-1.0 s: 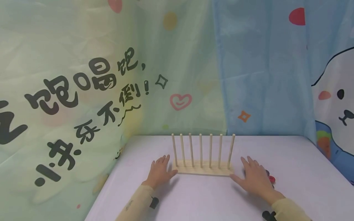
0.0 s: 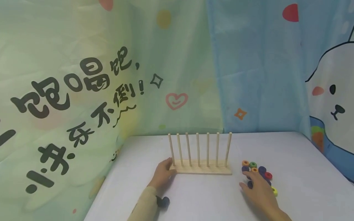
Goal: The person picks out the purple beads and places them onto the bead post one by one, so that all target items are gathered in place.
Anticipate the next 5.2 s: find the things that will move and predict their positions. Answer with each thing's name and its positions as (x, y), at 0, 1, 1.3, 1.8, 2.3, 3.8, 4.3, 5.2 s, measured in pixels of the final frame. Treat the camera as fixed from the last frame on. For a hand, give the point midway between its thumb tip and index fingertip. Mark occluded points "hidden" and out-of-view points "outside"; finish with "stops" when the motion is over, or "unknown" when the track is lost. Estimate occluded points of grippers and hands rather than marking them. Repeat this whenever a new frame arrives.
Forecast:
purple bead: (250, 184) (251, 184) (246, 182) (238, 179) (238, 179) (219, 170) (212, 166) (205, 156)
right hand: (244, 176) (252, 180) (247, 179) (239, 176) (239, 176) (221, 167) (215, 163) (207, 155)

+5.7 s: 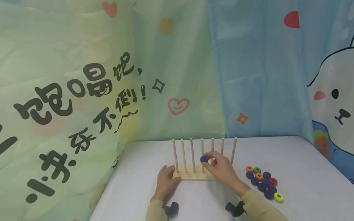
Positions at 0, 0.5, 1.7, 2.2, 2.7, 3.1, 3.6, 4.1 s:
purple bead: (204, 159) (200, 156) (185, 146) (181, 141) (177, 139) (174, 138) stops
right hand: (207, 159) (202, 156) (189, 145) (184, 141) (181, 138) (177, 138) stops

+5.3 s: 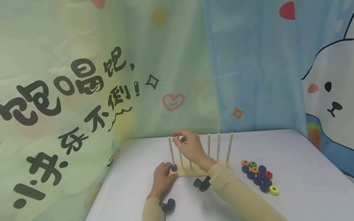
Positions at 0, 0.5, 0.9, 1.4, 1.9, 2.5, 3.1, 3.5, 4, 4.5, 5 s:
right hand: (177, 136) (184, 146) (188, 154) (198, 165) (203, 173) (209, 178) (224, 174) (234, 170) (249, 169) (252, 171) (248, 172)

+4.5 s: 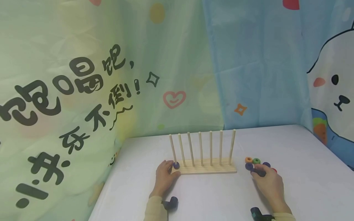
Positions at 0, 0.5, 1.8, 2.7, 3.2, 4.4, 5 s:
purple bead: (257, 172) (250, 173) (238, 176) (227, 176) (221, 177) (211, 178) (206, 172)
right hand: (256, 167) (252, 169) (240, 174) (229, 174) (223, 175) (214, 176) (209, 170)

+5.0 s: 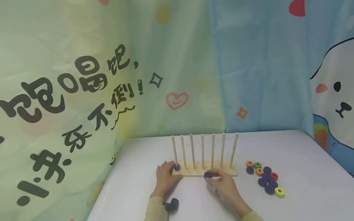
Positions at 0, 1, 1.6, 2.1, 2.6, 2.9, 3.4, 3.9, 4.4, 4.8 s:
purple bead: (208, 175) (201, 166) (195, 159) (190, 155) (185, 151) (181, 148) (179, 144) (177, 138) (178, 135) (176, 135)
right hand: (210, 173) (204, 165) (198, 159) (192, 155) (188, 150) (184, 147) (182, 143) (181, 138) (181, 134) (180, 134)

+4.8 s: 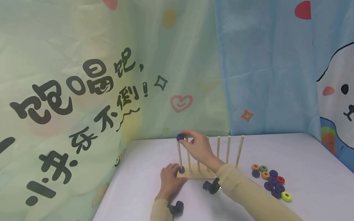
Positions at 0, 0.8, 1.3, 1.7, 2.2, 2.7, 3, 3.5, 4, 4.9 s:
purple bead: (180, 137) (177, 137) (178, 139) (180, 156) (181, 166) stops
right hand: (185, 136) (182, 136) (182, 139) (183, 139) (183, 138) (188, 141) (193, 146) (200, 155) (204, 168) (222, 179)

